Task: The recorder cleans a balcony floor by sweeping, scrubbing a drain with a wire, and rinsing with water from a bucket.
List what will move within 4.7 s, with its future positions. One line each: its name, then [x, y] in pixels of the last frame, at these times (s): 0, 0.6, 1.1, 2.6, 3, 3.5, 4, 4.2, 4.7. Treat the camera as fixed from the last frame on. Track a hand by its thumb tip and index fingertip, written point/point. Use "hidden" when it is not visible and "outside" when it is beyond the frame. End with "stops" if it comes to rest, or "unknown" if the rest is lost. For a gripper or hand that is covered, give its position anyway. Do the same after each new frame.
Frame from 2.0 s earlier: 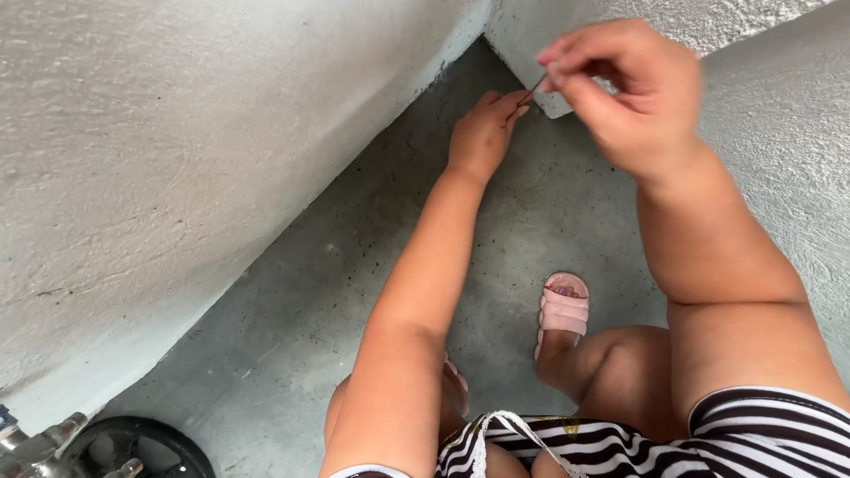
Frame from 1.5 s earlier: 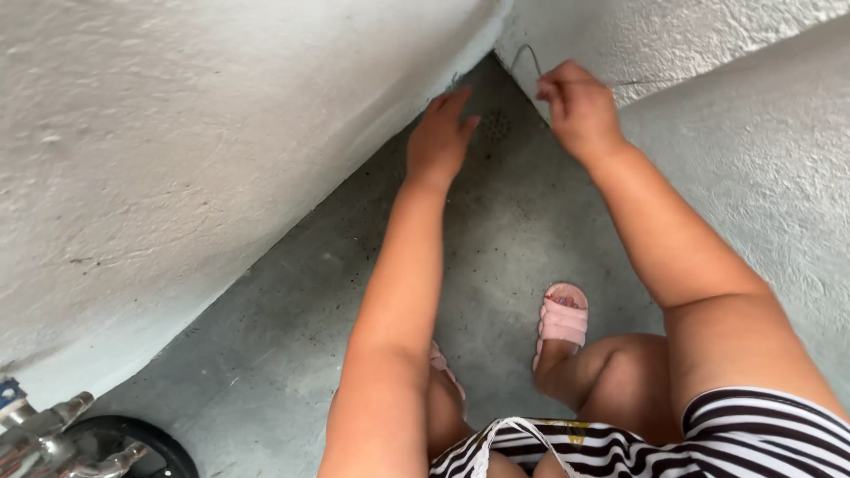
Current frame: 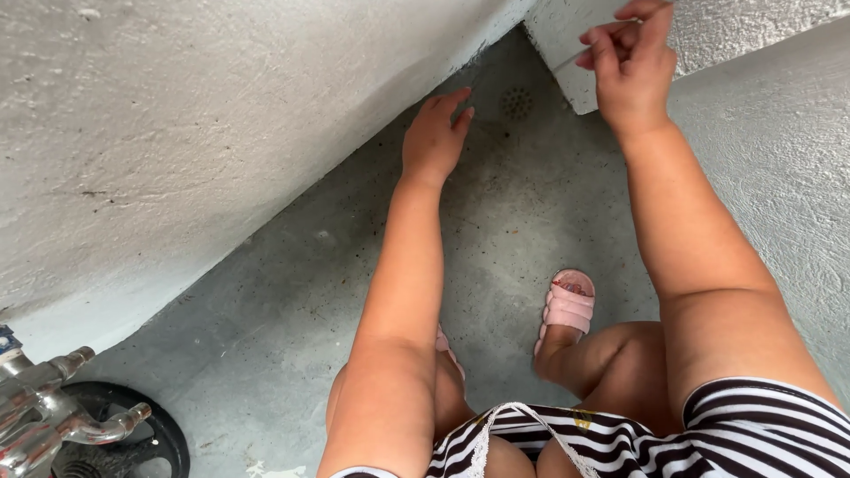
thin brown wire-like stick: [604, 41] [617, 36] [633, 42] [633, 45] [634, 43] [632, 52] [615, 47] [628, 57] [647, 70]
left hand: [469, 112]/[467, 91] [481, 106]/[480, 85] [482, 106]/[483, 87] [478, 112]/[479, 94] [478, 115]/[479, 97] [480, 119]/[482, 102] stops
right hand: [594, 35]/[613, 22] [576, 59]/[583, 57] [577, 64]/[584, 64] [585, 68]/[595, 68] [587, 65]/[596, 67] [582, 63]/[591, 64] [572, 74]/[582, 76] [573, 81]/[582, 82] [581, 86]/[588, 87]

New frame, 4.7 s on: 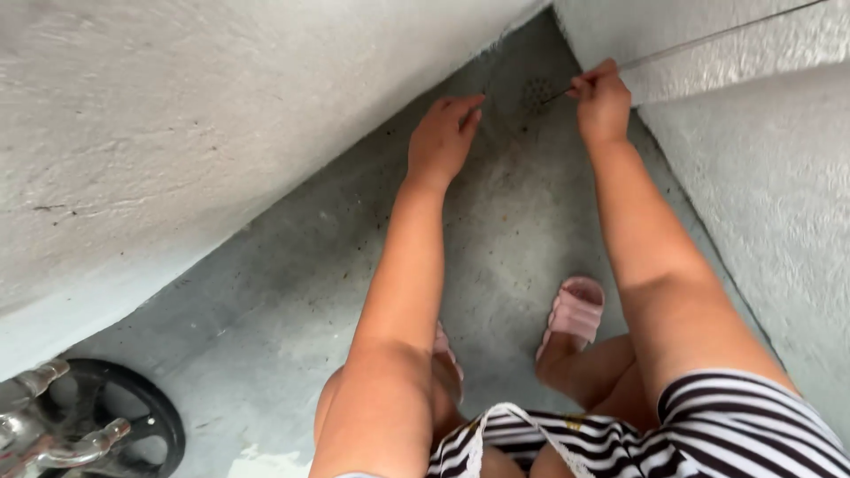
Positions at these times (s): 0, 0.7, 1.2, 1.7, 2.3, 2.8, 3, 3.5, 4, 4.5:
thin brown wire-like stick: [644, 60] [635, 75] [622, 22] [621, 45] [614, 54] [611, 47] [599, 35] [608, 50] [607, 38] [606, 41]
left hand: [477, 113]/[480, 98] [470, 115]/[475, 103] [466, 116]/[471, 104] [469, 117]/[474, 104] [462, 110]/[466, 99] [460, 110]/[466, 100] [456, 113]/[461, 102] [450, 115]/[454, 104] [453, 119]/[457, 108] [455, 121]/[460, 110]
right hand: [577, 79]/[585, 80] [582, 73]/[588, 74] [579, 49]/[586, 51] [557, 60]/[568, 59] [549, 74]/[557, 73] [554, 75]/[559, 77] [552, 68]/[559, 65] [551, 66]/[560, 67] [561, 60]/[567, 59] [551, 78]/[560, 76]

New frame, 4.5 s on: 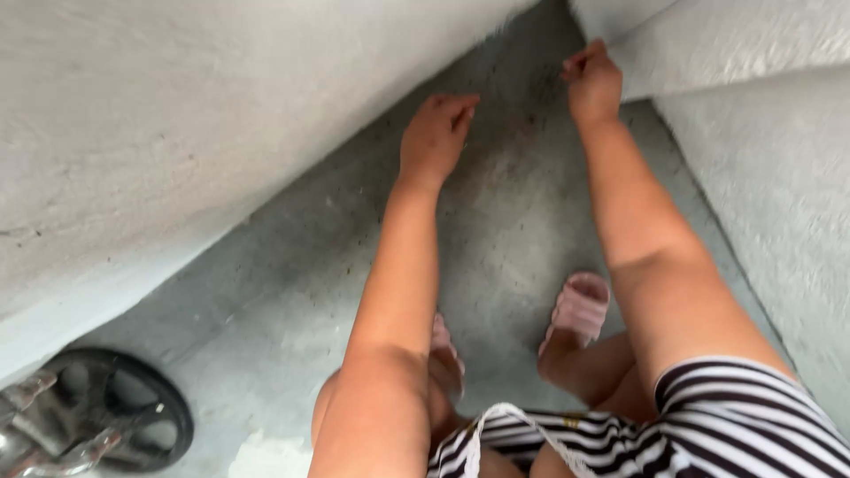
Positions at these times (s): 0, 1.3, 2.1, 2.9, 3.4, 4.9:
thin brown wire-like stick: [630, 31] [608, 35] [551, 16] [560, 9] [474, 41] [474, 14]
left hand: [469, 107]/[475, 95] [468, 109]/[473, 98] [537, 47]/outside [565, 24]/outside [495, 17]/[498, 3] [500, 30]/[499, 14]
right hand: [568, 65]/[577, 64] [560, 68]/[565, 68] [516, 45]/[514, 41] [477, 59]/[485, 26] [462, 79]/[457, 74] [459, 85]/[461, 79]

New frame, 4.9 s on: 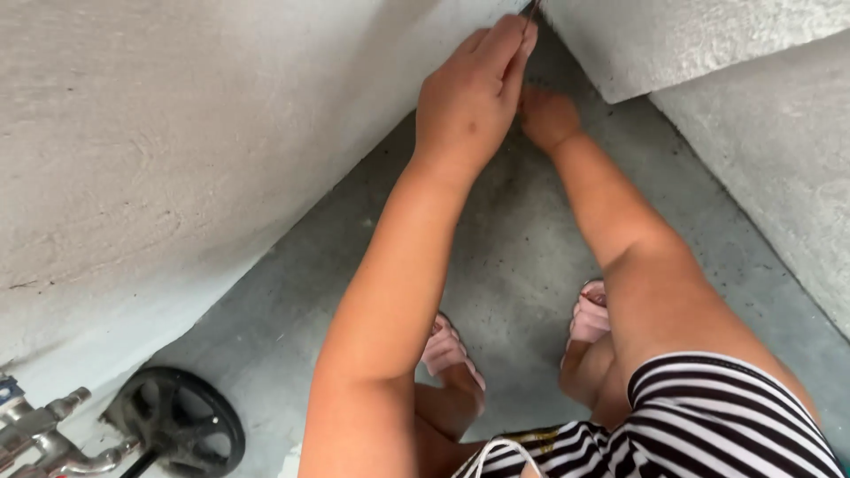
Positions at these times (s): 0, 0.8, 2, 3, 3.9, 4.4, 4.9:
thin brown wire-like stick: [530, 16] [524, 59] hidden [529, 53] hidden hidden hidden
left hand: [526, 33]/[525, 17] [504, 45]/[495, 40] [504, 40]/[493, 41] [501, 40]/[490, 43] [501, 37]/[492, 40] [496, 42]/[483, 50] unknown
right hand: [529, 89]/[531, 82] [529, 86]/[536, 83] [533, 75]/[542, 71] [540, 74]/[546, 73] [535, 84]/[543, 82] [535, 83]/[542, 80] unknown

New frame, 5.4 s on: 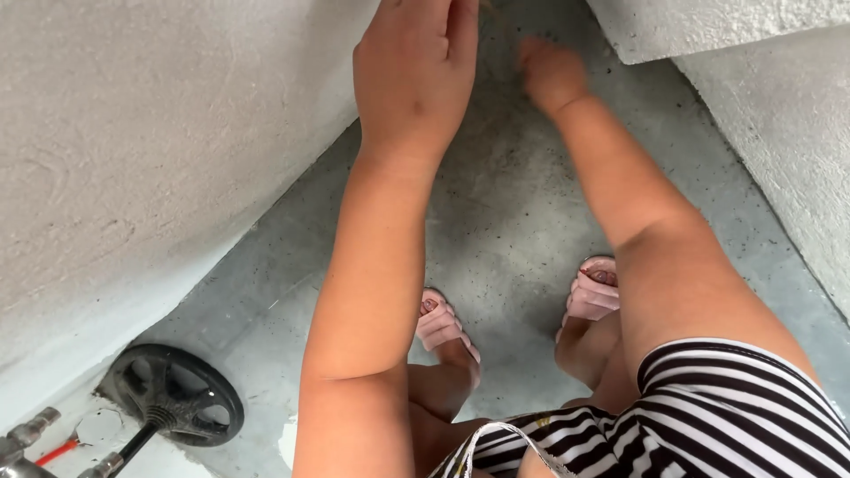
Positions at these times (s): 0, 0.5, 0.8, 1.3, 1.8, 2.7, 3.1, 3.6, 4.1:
thin brown wire-like stick: [505, 24] hidden hidden hidden [508, 12] hidden hidden hidden outside
left hand: outside outside/[471, 4] outside/[467, 1] outside outside outside [524, 10]/[515, 3] [520, 10]/[508, 6] outside
right hand: [529, 64]/[527, 58] [548, 33]/[548, 32] [534, 38]/[535, 33] [557, 18]/[556, 11] [544, 42]/[544, 36] [515, 49]/[517, 40] [512, 24]/[521, 18] [518, 17]/[523, 13] [533, 25]/[537, 17]

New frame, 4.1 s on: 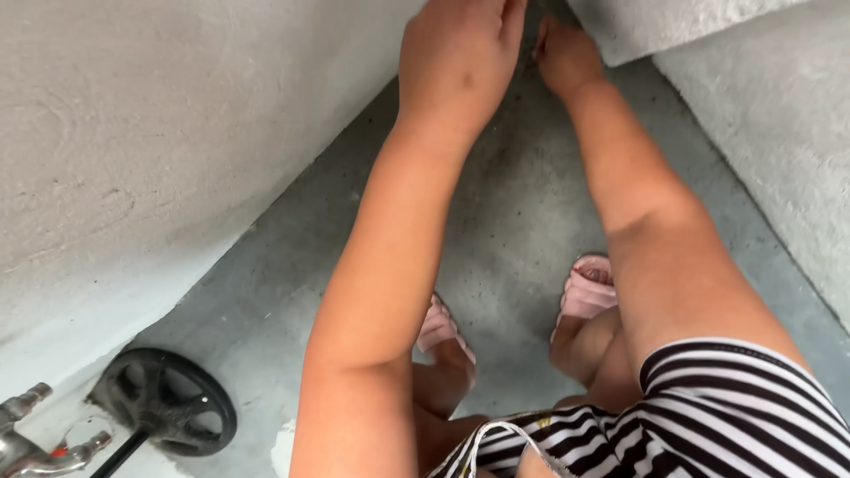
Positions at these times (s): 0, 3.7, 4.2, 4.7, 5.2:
thin brown wire-like stick: [542, 8] hidden [532, 31] [580, 136] [651, 292]
left hand: outside [529, 23]/[521, 23] [504, 51]/[506, 17] [546, 93]/[534, 92] [631, 293]/[627, 286]
right hand: [541, 37]/[544, 29] [545, 48]/[547, 40] [548, 30]/[547, 30] [559, 124]/[556, 104] outside

